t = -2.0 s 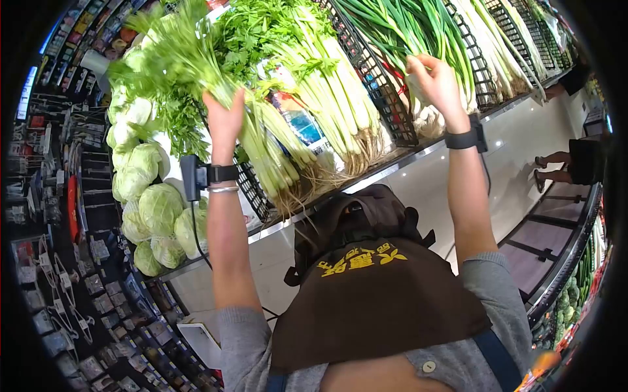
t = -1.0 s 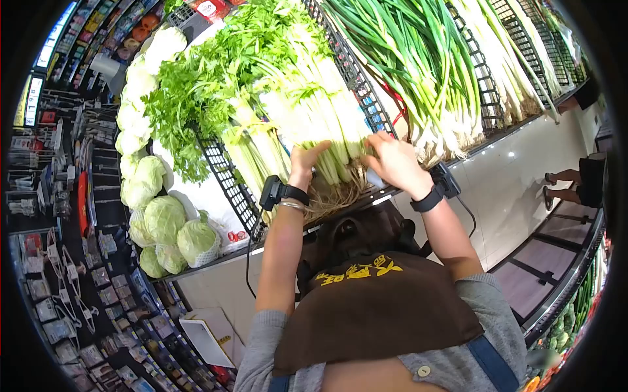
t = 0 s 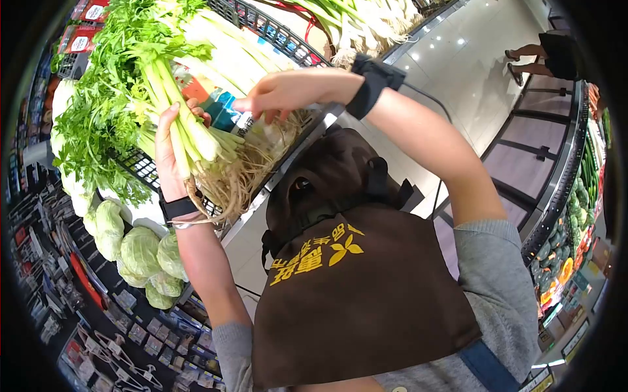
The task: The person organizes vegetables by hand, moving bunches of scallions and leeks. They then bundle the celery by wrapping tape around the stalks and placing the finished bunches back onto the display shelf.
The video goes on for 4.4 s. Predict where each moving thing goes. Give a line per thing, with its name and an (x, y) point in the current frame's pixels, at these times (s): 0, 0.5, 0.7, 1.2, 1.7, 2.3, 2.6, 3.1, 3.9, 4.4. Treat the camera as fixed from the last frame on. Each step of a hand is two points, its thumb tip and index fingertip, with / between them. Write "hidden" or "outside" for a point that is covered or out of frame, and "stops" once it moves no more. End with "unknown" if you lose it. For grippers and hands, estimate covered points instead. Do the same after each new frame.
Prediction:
leafy celery bunch with long roots: (167, 93) (175, 96) (121, 56) (177, 57) (175, 92) (167, 103) (167, 102) (171, 109) (41, 215) hidden
left hand: (185, 103)/(198, 100) (137, 73)/(156, 64) (65, 40)/(75, 32) (194, 100)/(211, 96) (226, 120)/(226, 119) (212, 146)/(218, 134) (209, 142)/(218, 137) (211, 132)/(215, 125) (38, 284)/(37, 262) unknown
right hand: (241, 108)/(249, 112) (238, 154)/(236, 122) (218, 116)/(200, 55) (242, 125)/(249, 85) (250, 119)/(259, 110) (239, 107)/(244, 88) (237, 162)/(248, 155) (236, 154)/(248, 152) (224, 95)/(221, 88) (223, 92)/(221, 86)

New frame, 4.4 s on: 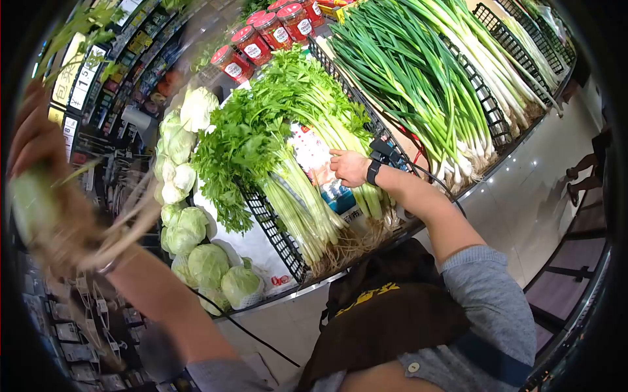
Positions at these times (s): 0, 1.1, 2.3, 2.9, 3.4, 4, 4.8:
leafy celery bunch with long roots: (34, 147) (308, 176) (306, 153) (324, 168) (325, 172) (316, 167) (320, 182)
clear tape roll: (409, 207) (409, 207) (403, 207) (402, 204) (373, 229) (367, 238) (359, 249)
right hand: (345, 183)/(344, 178) (345, 186)/(350, 180) (406, 220)/(407, 208) (401, 209)/(406, 195) (368, 231)/(360, 216) (314, 220)/(329, 221) (330, 236)/(323, 228)

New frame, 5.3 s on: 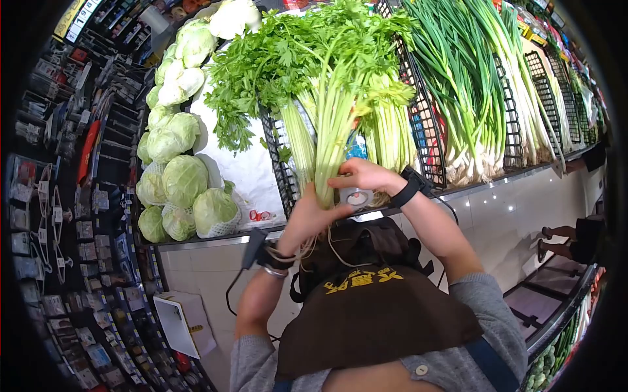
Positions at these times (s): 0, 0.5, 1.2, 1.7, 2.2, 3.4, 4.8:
leafy celery bunch with long roots: (334, 113) (325, 101) (298, 78) (326, 111) (299, 88) (345, 161) (332, 186)
clear tape roll: (356, 198) (361, 205) (346, 196) (355, 199) (362, 202) (373, 188) (370, 218)
left hand: (336, 196)/(324, 184) (327, 201)/(343, 205) (294, 206)/(318, 198) (334, 199)/(327, 184) (306, 166)/(319, 144) (368, 191)/(350, 166) (326, 189)/(330, 187)
right hand: (331, 183)/(340, 185) (335, 183)/(329, 183) (314, 182)/(295, 178) (323, 195)/(339, 202) (335, 181)/(335, 190) (343, 168)/(359, 173) (353, 209)/(346, 199)

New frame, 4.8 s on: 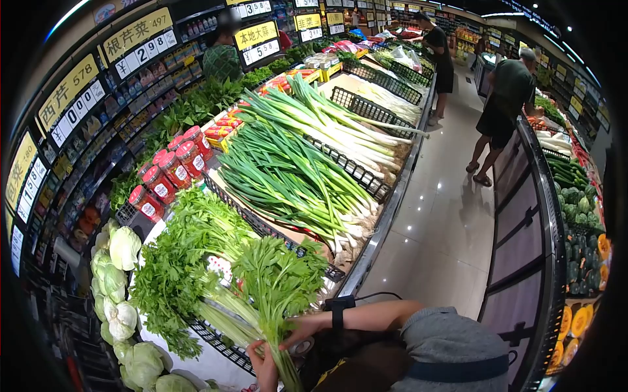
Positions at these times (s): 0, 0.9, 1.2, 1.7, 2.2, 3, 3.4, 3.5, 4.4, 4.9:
leafy celery bunch with long roots: (273, 338) (269, 338) (266, 335) (273, 331) (253, 325) (215, 310) stops
pale-stalked celery bunch: hidden (258, 279) (258, 279) (258, 279) (258, 279) (258, 279) (250, 260) (252, 258) (245, 264) (213, 269)
clear tape roll: (300, 345) (281, 341) (268, 339) (280, 347) (261, 324) (308, 274) (311, 274) (312, 274) hidden hidden
left hand: (264, 346)/(267, 343) (268, 358)/(279, 352) (277, 347)/(257, 344) (262, 358)/(287, 362) (242, 325)/(244, 320) (302, 288)/(272, 295) (281, 299)/(272, 293) (278, 297)/(266, 292) (286, 308)/(293, 287) (278, 290)/(275, 286)
right hand: (280, 350)/(278, 345) (265, 340)/(258, 340) (260, 338)/(266, 336) (267, 344)/(257, 340) (252, 314)/(255, 315) (302, 266)/(304, 265) (316, 288)/(317, 286) (318, 291)/(318, 288) (250, 260)/(239, 274) (207, 274)/(204, 267)

